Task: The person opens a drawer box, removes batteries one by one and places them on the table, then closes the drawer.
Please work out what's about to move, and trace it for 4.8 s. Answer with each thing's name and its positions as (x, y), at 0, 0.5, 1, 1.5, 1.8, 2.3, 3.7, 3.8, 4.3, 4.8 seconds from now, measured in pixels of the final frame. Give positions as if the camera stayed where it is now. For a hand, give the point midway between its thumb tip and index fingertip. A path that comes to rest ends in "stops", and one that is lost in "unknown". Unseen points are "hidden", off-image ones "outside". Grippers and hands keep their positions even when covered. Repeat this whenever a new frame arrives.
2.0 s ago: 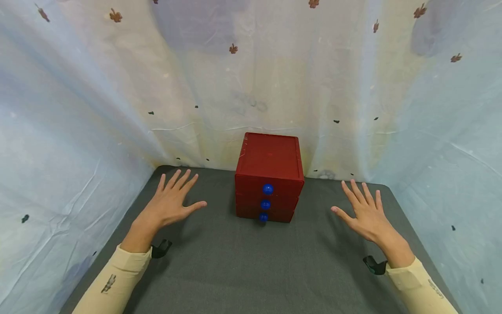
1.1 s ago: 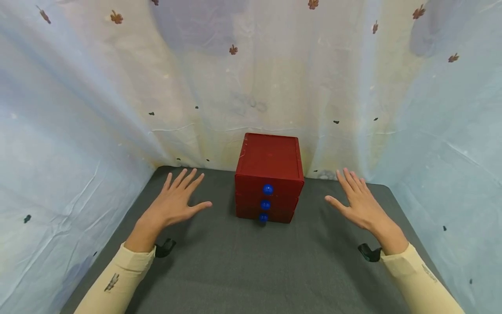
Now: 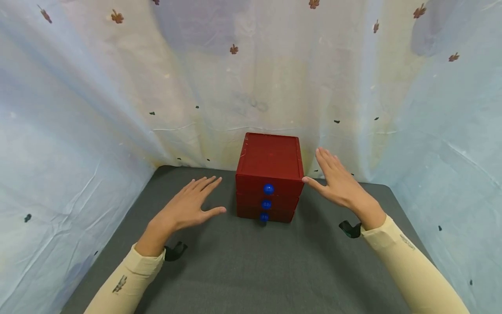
left hand: (218, 195) (221, 196) (232, 200) (249, 201) (256, 201) (261, 200) (266, 195) stops
right hand: (308, 166) (300, 162) (290, 159) (284, 155) (279, 152) (274, 149) (272, 151) stops

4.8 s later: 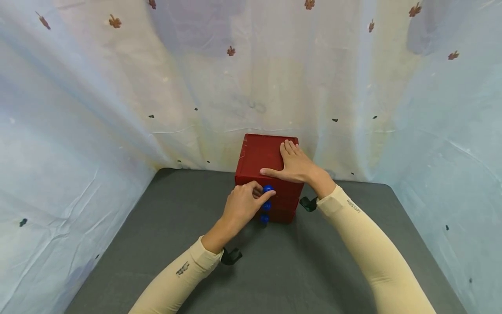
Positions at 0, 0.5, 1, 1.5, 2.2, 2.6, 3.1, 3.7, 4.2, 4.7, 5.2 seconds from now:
red drawer with blue knob: (269, 187) (270, 187) (270, 189) (269, 192) (269, 198) (268, 203) (268, 207) (267, 212) (267, 217) (267, 221) (268, 225)
left hand: (265, 194) (267, 194) (266, 198) (267, 201) (266, 209) (265, 214) (264, 219) (264, 225) (263, 230) (264, 233) (264, 239)

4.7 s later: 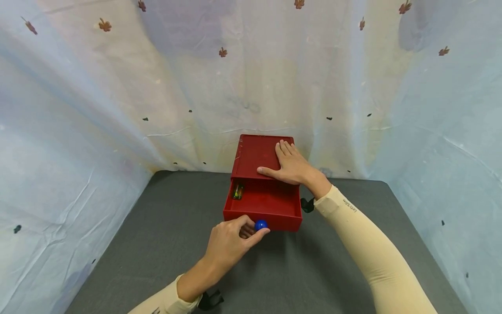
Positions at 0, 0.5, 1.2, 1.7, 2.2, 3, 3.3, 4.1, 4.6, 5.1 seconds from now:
red drawer with blue knob: (262, 221) (263, 225) (262, 230) (262, 233) (262, 235) (262, 240) stops
left hand: (259, 234) (260, 239) (259, 244) (259, 248) (259, 250) (259, 255) (259, 256) (255, 256) (244, 247) (229, 220)

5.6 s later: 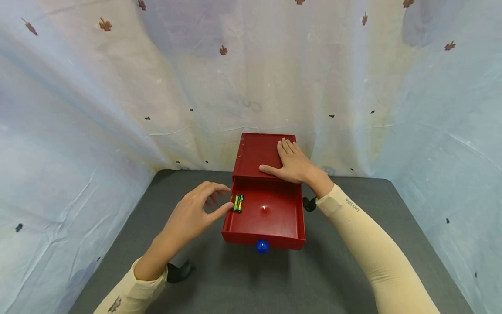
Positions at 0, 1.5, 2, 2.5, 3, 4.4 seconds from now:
left hand: (227, 201) (239, 204) (239, 205) (238, 206) (238, 205) (241, 198)

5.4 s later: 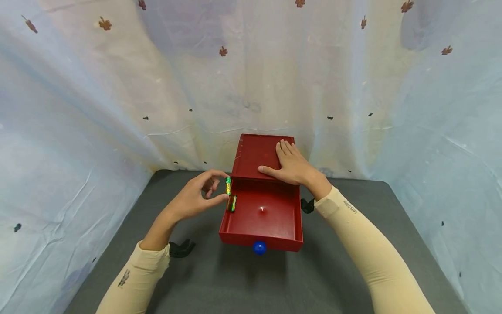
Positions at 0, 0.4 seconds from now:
left hand: (224, 190) (214, 193)

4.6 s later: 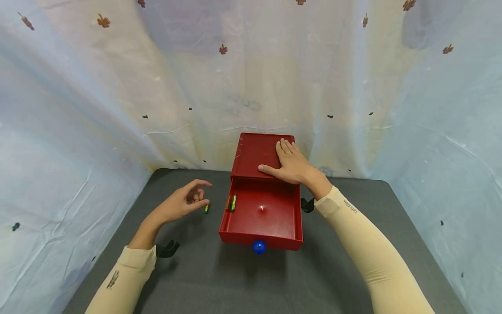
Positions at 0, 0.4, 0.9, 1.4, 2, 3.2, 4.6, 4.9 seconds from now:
left hand: (206, 196) (215, 197) (228, 199) (236, 201) (236, 201) (233, 205) stops

